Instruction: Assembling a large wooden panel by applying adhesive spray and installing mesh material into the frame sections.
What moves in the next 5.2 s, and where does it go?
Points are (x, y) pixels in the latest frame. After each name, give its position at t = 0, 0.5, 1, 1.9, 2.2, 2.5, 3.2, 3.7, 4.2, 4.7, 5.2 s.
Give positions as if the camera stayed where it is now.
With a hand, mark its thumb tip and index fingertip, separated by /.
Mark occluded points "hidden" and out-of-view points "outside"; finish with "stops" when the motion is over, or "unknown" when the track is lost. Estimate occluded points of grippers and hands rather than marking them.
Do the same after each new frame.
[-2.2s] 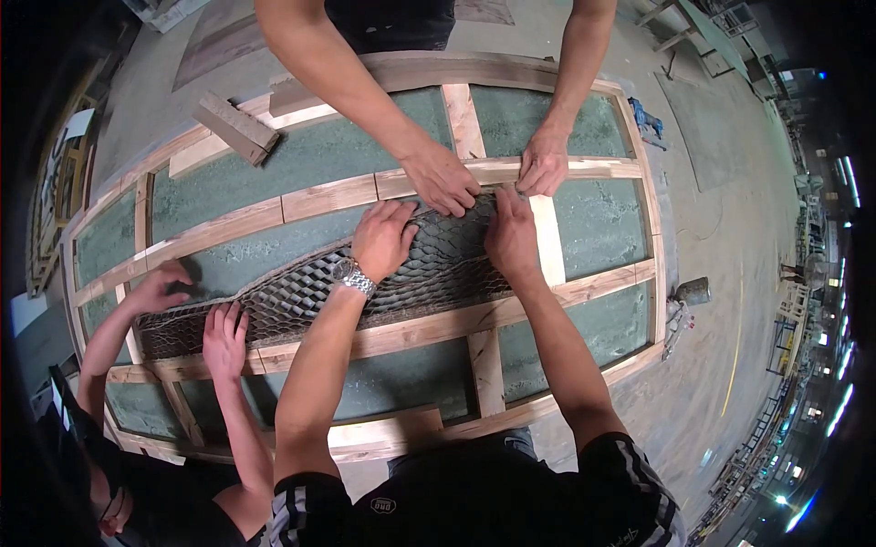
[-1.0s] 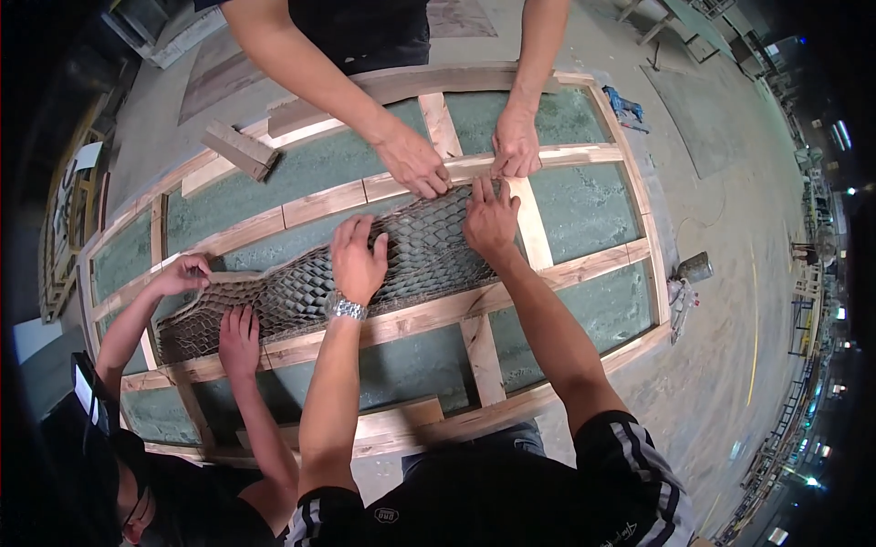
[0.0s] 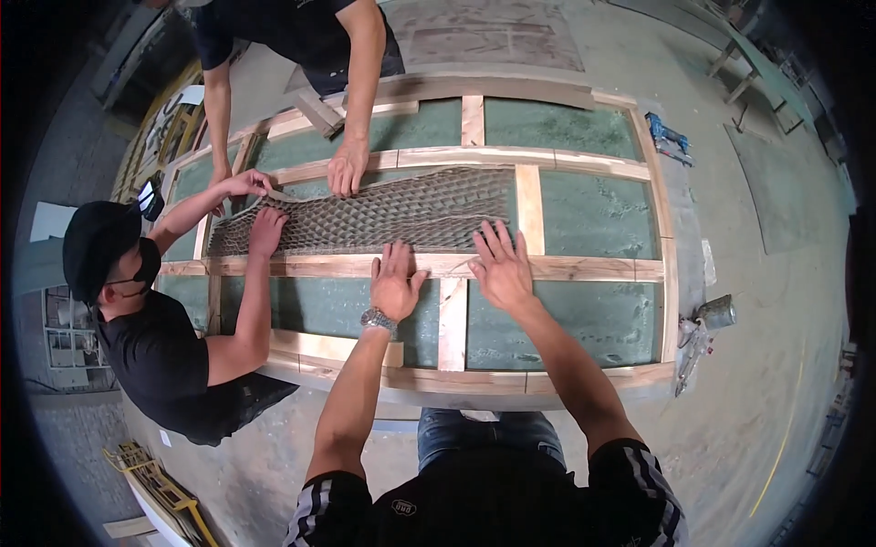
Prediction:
long honeycomb paper mesh: (356, 219) (356, 219) (356, 219) (356, 216) (360, 220) (353, 219) (339, 219) (327, 227) (320, 226) (321, 230) (325, 221)
left hand: (421, 274)/(404, 244) (394, 352)/(393, 347) (390, 344)/(391, 336) (497, 261)/(478, 236) (493, 255)/(475, 231) (463, 263)/(437, 243) (417, 276)/(390, 253) (372, 289)/(354, 260) (353, 285)/(341, 261) (329, 283)/(314, 261) (319, 276)/(310, 259)
right hand: (470, 267)/(476, 237) (618, 334)/(621, 325) (622, 382)/(623, 376) (496, 216)/(482, 201) (491, 214)/(476, 199) (486, 231)/(470, 211) (426, 273)/(413, 248) (392, 254)/(367, 242) (367, 258)/(343, 244) (344, 263)/(322, 249) (324, 259)/(308, 239)

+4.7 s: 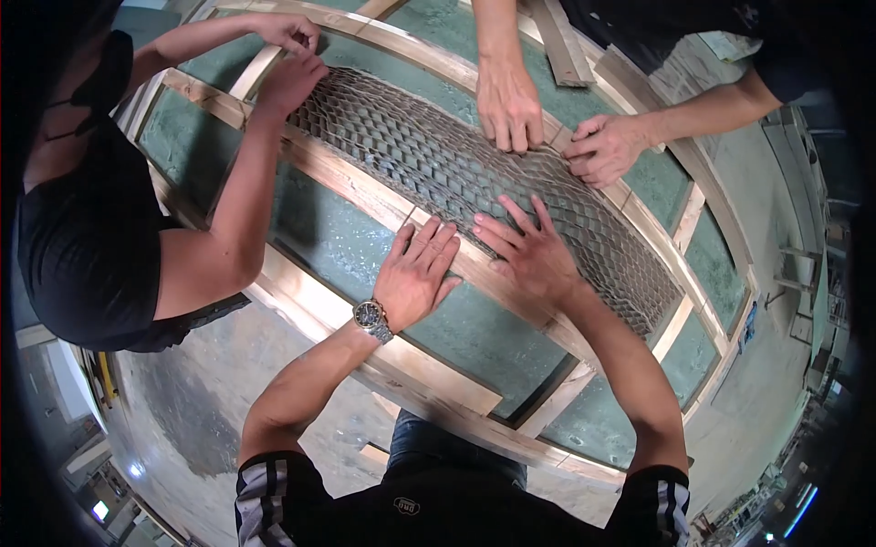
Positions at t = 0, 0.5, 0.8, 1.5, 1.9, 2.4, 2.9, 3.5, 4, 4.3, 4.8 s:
long honeycomb paper mesh: (458, 175) (474, 168) (554, 221) stops
short honeycomb paper strip: (556, 44) (556, 44) (556, 44) (556, 44) (556, 44) (556, 44) (556, 44) (548, 37) (636, 194) (645, 392) (596, 440)
left hand: (457, 280)/(455, 239) (453, 268)/(454, 235) (455, 265)/(456, 234) (431, 379)/(430, 367) (388, 442)/(380, 441) (475, 425)/(471, 416) (592, 368)/(592, 359) (544, 50)/(518, 54) (619, 215)/(619, 208) (611, 438)/(614, 405) (570, 422)/(564, 415)
right hand: (494, 271)/(476, 231) (477, 253)/(472, 211) (490, 286)/(494, 251) (593, 436)/(593, 428) (576, 475)/(575, 468) (626, 450)/(625, 441) (637, 411)/(650, 401) (615, 415)/(641, 398) (630, 412)/(647, 399) (632, 417)/(641, 389) (598, 445)/(599, 430)

